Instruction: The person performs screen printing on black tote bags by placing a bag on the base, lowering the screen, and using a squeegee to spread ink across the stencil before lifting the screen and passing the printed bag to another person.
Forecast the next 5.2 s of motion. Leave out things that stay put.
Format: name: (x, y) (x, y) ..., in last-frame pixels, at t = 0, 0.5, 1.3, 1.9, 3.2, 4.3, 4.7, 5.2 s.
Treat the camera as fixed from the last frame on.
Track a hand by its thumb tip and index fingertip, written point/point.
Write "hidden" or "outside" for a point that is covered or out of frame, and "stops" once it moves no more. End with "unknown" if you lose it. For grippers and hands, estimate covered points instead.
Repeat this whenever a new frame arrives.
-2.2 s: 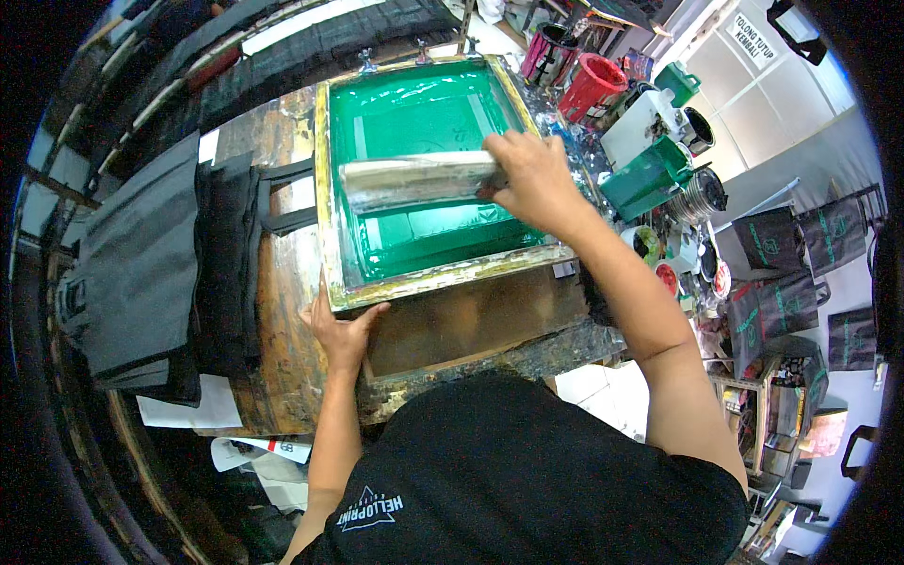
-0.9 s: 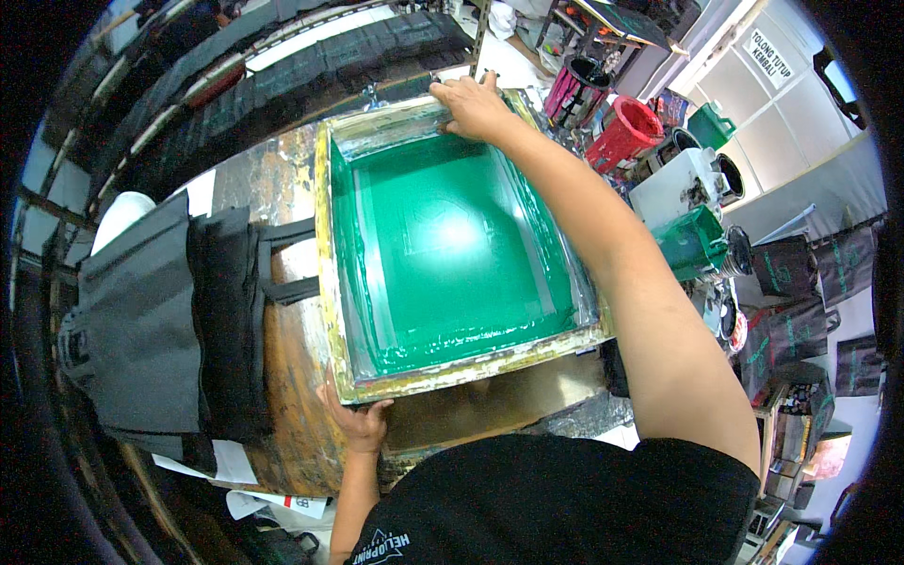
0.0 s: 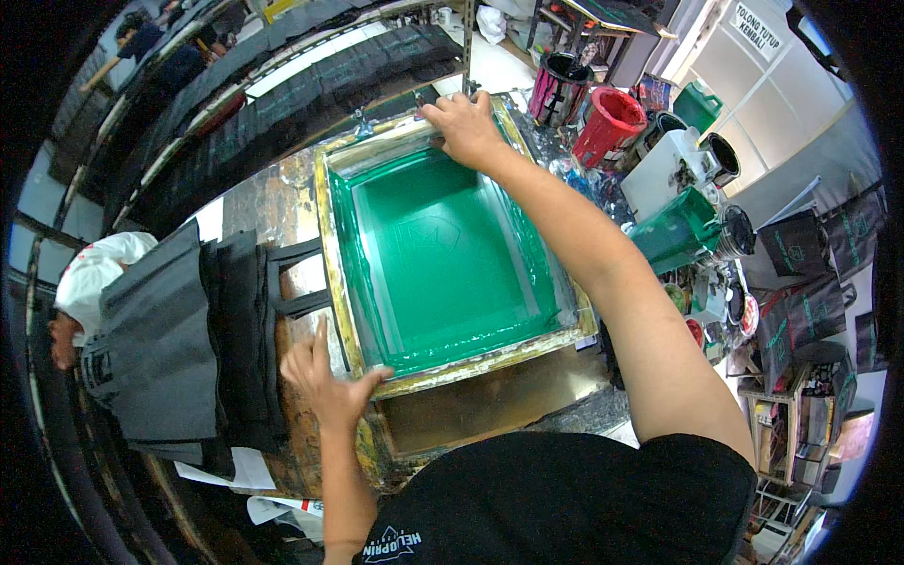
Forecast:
wooden squeegee: (395, 143) (402, 140) (440, 288) (456, 350) (318, 64) (341, 47) (371, 45) (367, 45)
screen printing frame with green ink: (445, 251) (451, 254) (451, 254) (451, 254) (391, 121) (396, 111) (407, 107) (403, 105)
black tote bag: (302, 277) (302, 277) (302, 277) (302, 277) (455, 250) (178, 385) (105, 487) hidden
left hand: (395, 369)/(327, 322) (395, 154)/(360, 146) (434, 303)/(394, 300) (407, 386)/(352, 357) (367, 343)/(325, 318) (92, 428)/(81, 423) (138, 454)/(120, 455) (219, 408)/(193, 402)
right hand: (443, 135)/(428, 116) (441, 134)/(429, 121) (492, 273)/(482, 261) (499, 348)/(492, 323) (352, 23)/outside (415, 34)/outside (449, 33)/outside (454, 33)/outside

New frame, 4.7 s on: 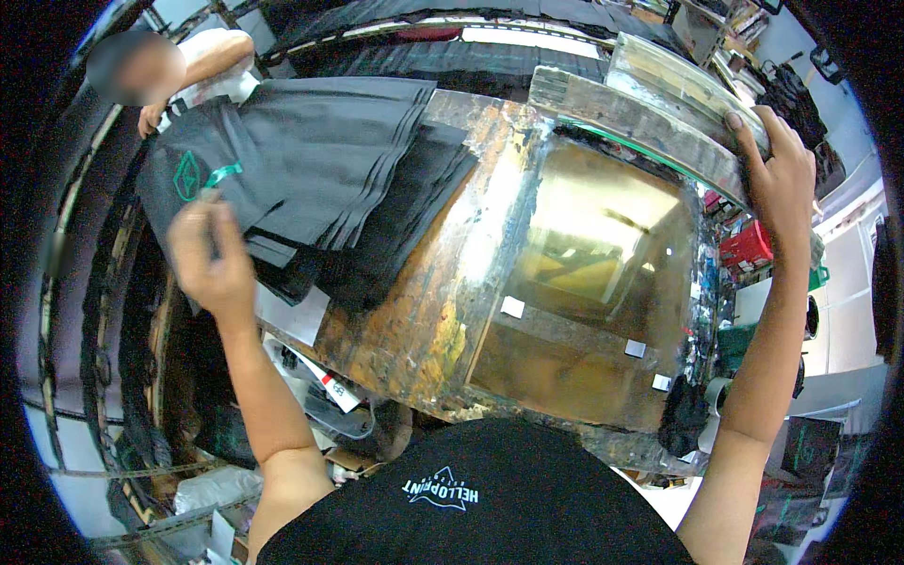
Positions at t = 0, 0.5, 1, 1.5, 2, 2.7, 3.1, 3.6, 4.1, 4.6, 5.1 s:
wooden squeegee: (685, 88) (676, 83) (682, 84) (677, 73) (677, 76) (691, 89) (684, 90) (697, 81) (673, 71) (661, 101) (650, 127)
screen printing frame with green ink: (657, 134) (650, 131) (652, 142) (652, 123) (647, 127) (674, 149) (672, 145) (692, 140) (670, 134) (651, 145) (657, 165)
black tote bag: (198, 177) (90, 412) (90, 412) (90, 412) (90, 412) hidden hidden hidden hidden hidden hidden
black tote bag: (332, 155) (332, 155) (282, 161) (372, 177) (541, 248) (576, 250) (594, 251) (594, 251) (583, 246) (594, 252) (478, 187)
left hand: (230, 205)/(207, 193) (336, 236)/(308, 216) (314, 219)/(308, 224) (513, 253)/(493, 245) (636, 329)/(631, 290) unknown
right hand: (735, 120)/(756, 104) (731, 120)/(751, 102) (739, 122)/(756, 102) (722, 106)/(746, 99) (720, 103)/(741, 94) (744, 97)/(746, 95) (739, 98)/(738, 93) (740, 92)/(745, 104) (726, 83)/(739, 112) (716, 84)/(735, 94) (712, 131)/(734, 135)

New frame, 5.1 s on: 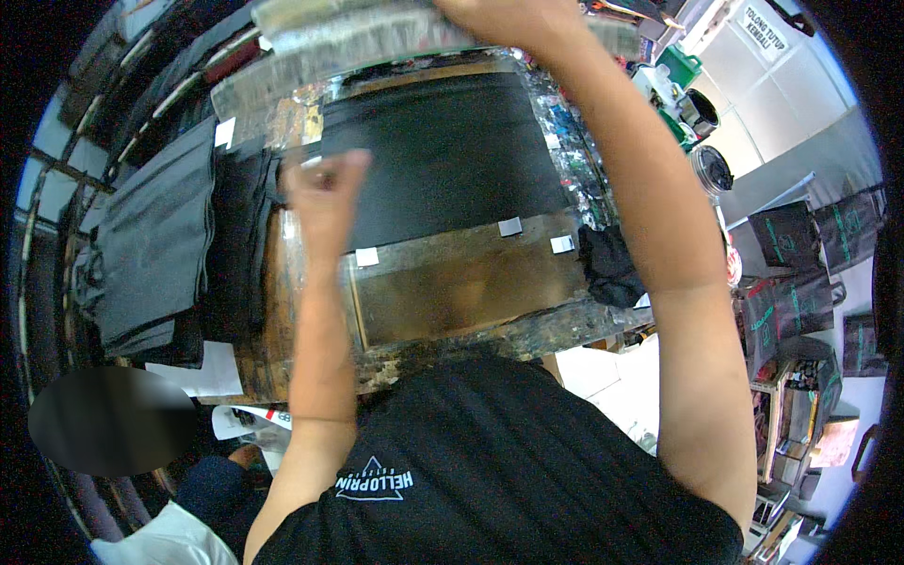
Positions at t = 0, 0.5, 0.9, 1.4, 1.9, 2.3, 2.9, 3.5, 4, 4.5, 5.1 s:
wooden squeegee: (360, 17) (432, 166) (427, 212) (409, 84) (405, 53) (409, 60) (422, 94) (444, 224) (442, 242) (426, 162) outside
screen printing frame with green ink: (403, 42) (442, 150) (446, 149) (446, 165) (444, 154) (445, 140) (445, 140) (445, 140) (450, 152) (444, 120) (407, 52)
left hand: (375, 157)/(347, 147) (388, 269)/(335, 235) (390, 285)/(332, 244) (391, 294)/(334, 253) (386, 289)/(330, 240) (401, 78)/(370, 51) (413, 103)/(381, 99) (435, 237)/(397, 229) (384, 277)/(338, 245) (352, 235)/(299, 208) (358, 231)/(308, 205)
right hand: outside (495, 181)/(486, 139) (493, 211)/(479, 174) (456, 89)/(444, 60) (445, 64)/(437, 34) (446, 55)/(439, 44) (458, 88)/(450, 78) (496, 214)/(484, 202) (481, 252)/(476, 218) (455, 177)/(481, 127) outside

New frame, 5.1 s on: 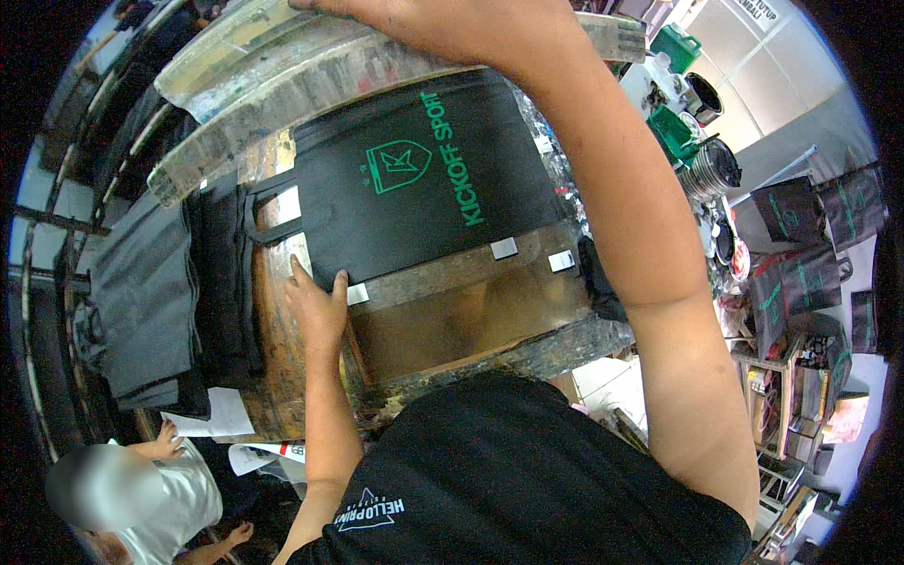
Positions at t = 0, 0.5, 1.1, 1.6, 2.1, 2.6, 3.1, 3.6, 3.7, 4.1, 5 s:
wooden squeegee: (261, 40) (266, 18) (279, 32) (283, 32) (300, 29) (297, 43) (297, 31) (292, 35) (288, 34) (298, 37) (295, 25)
screen printing frame with green ink: (353, 82) (352, 63) (363, 64) (366, 65) (370, 76) (370, 86) (377, 81) (372, 82) (373, 79) (377, 81) (365, 77)
black tote bag: (424, 177) (416, 165) (211, 355) (137, 380) (187, 546) hidden hidden hidden hidden hidden hidden
left hand: (340, 270)/(286, 250) (287, 232)/(278, 206) (89, 399)/(80, 378) (93, 418)/(79, 433) (715, 275)/(688, 212) (695, 262)/(699, 246) (698, 264)/(690, 240) (689, 260)/(686, 228) (696, 262)/(694, 231) (698, 260)/(699, 244) (197, 336)/(172, 333)
right hand: outside outside outside outside (311, 11)/outside (317, 34)/outside (326, 15)/outside (327, 14)/outside (322, 15)/outside (330, 13)/outside outside

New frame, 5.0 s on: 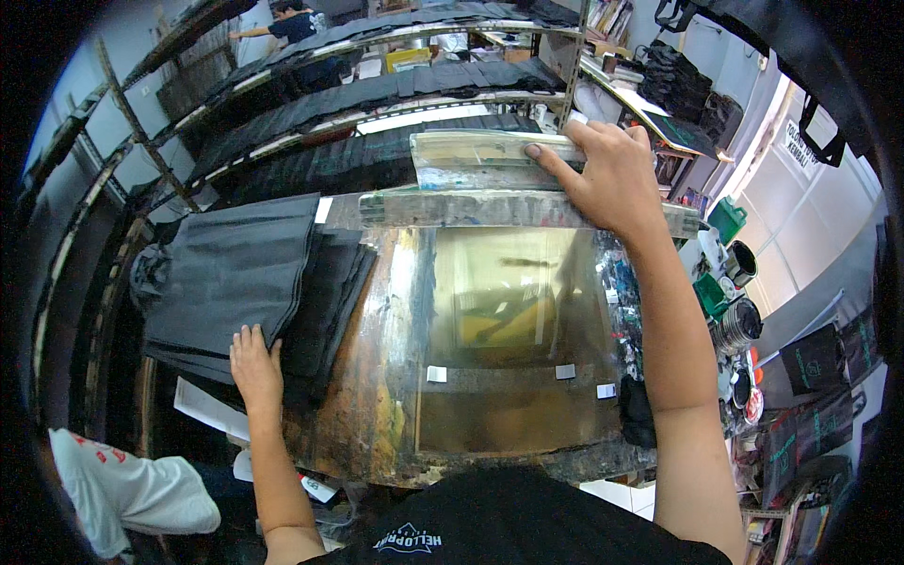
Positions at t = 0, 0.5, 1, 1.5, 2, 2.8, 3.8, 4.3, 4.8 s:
wooden squeegee: (501, 158) (507, 156) (501, 151) (500, 149) (493, 141) hidden hidden (490, 159) (446, 159)
screen printing frame with green ink: (516, 209) (522, 207) (518, 199) (511, 189) (509, 186) (497, 175) (503, 181) (500, 187) (492, 184)
black tote bag: (229, 275) (229, 269) (254, 257) (426, 340) (458, 323) (453, 329) (454, 333) (513, 301) (513, 302)
left hand: (278, 340)/(254, 325) (240, 311)/(237, 308) (281, 297)/(288, 278) (546, 357)/(540, 326) (540, 327)/(514, 276) (441, 375)/(430, 364) (495, 353)/(462, 315) (549, 334)/(536, 281) (557, 355)/(540, 311)
right hand: (536, 151)/(576, 149) (539, 151)/(579, 151) (539, 146)/(576, 137) (531, 138)/(573, 148) (528, 121)/(576, 146) (531, 129)/(573, 144) (526, 131)/(563, 138) (536, 135)/(571, 149) (527, 128)/(566, 139)

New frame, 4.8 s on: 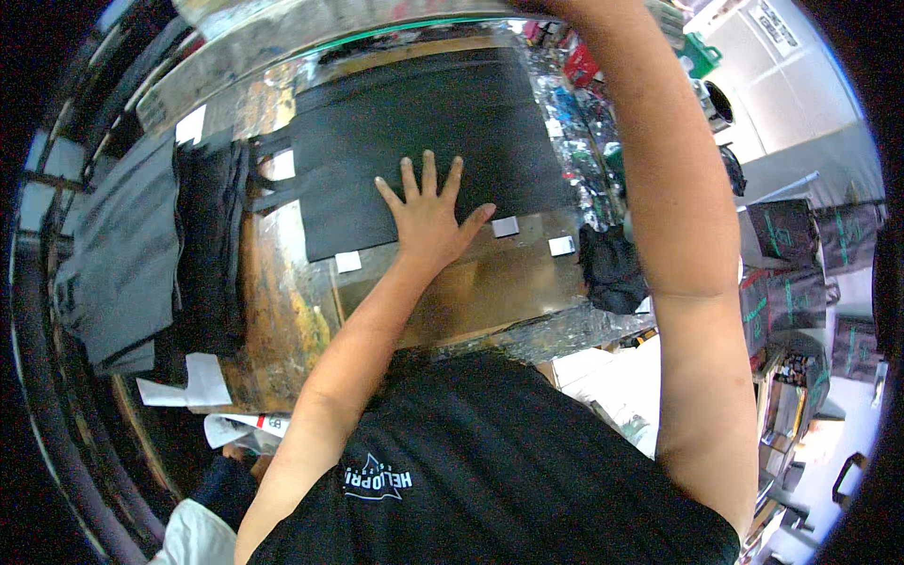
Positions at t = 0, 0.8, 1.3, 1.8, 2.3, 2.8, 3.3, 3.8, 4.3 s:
wooden squeegee: (226, 8) (324, 4) (399, 157) (401, 212) (377, 62) (374, 31) (383, 41) (391, 80) (421, 207)
screen printing frame with green ink: (353, 21) (392, 55) (417, 143) (413, 144) (414, 150) (417, 142) stops
black tote bag: (424, 153) (270, 173) stops
left hand: (487, 208)/(455, 158) (255, 151)/(223, 130) (370, 284)/(307, 246) (373, 294)/(304, 253) (377, 305)/(309, 262) (367, 291)/(298, 242) (385, 53)/(352, 43) (391, 90)/(352, 88) (421, 221)/(378, 215)
right hand: outside outside (472, 166)/(464, 125) (469, 211)/(457, 172) (425, 67)/(416, 33) (415, 40)/(409, 8) (416, 37)/(409, 27) (427, 83)/(423, 64) (471, 202)/(462, 188)

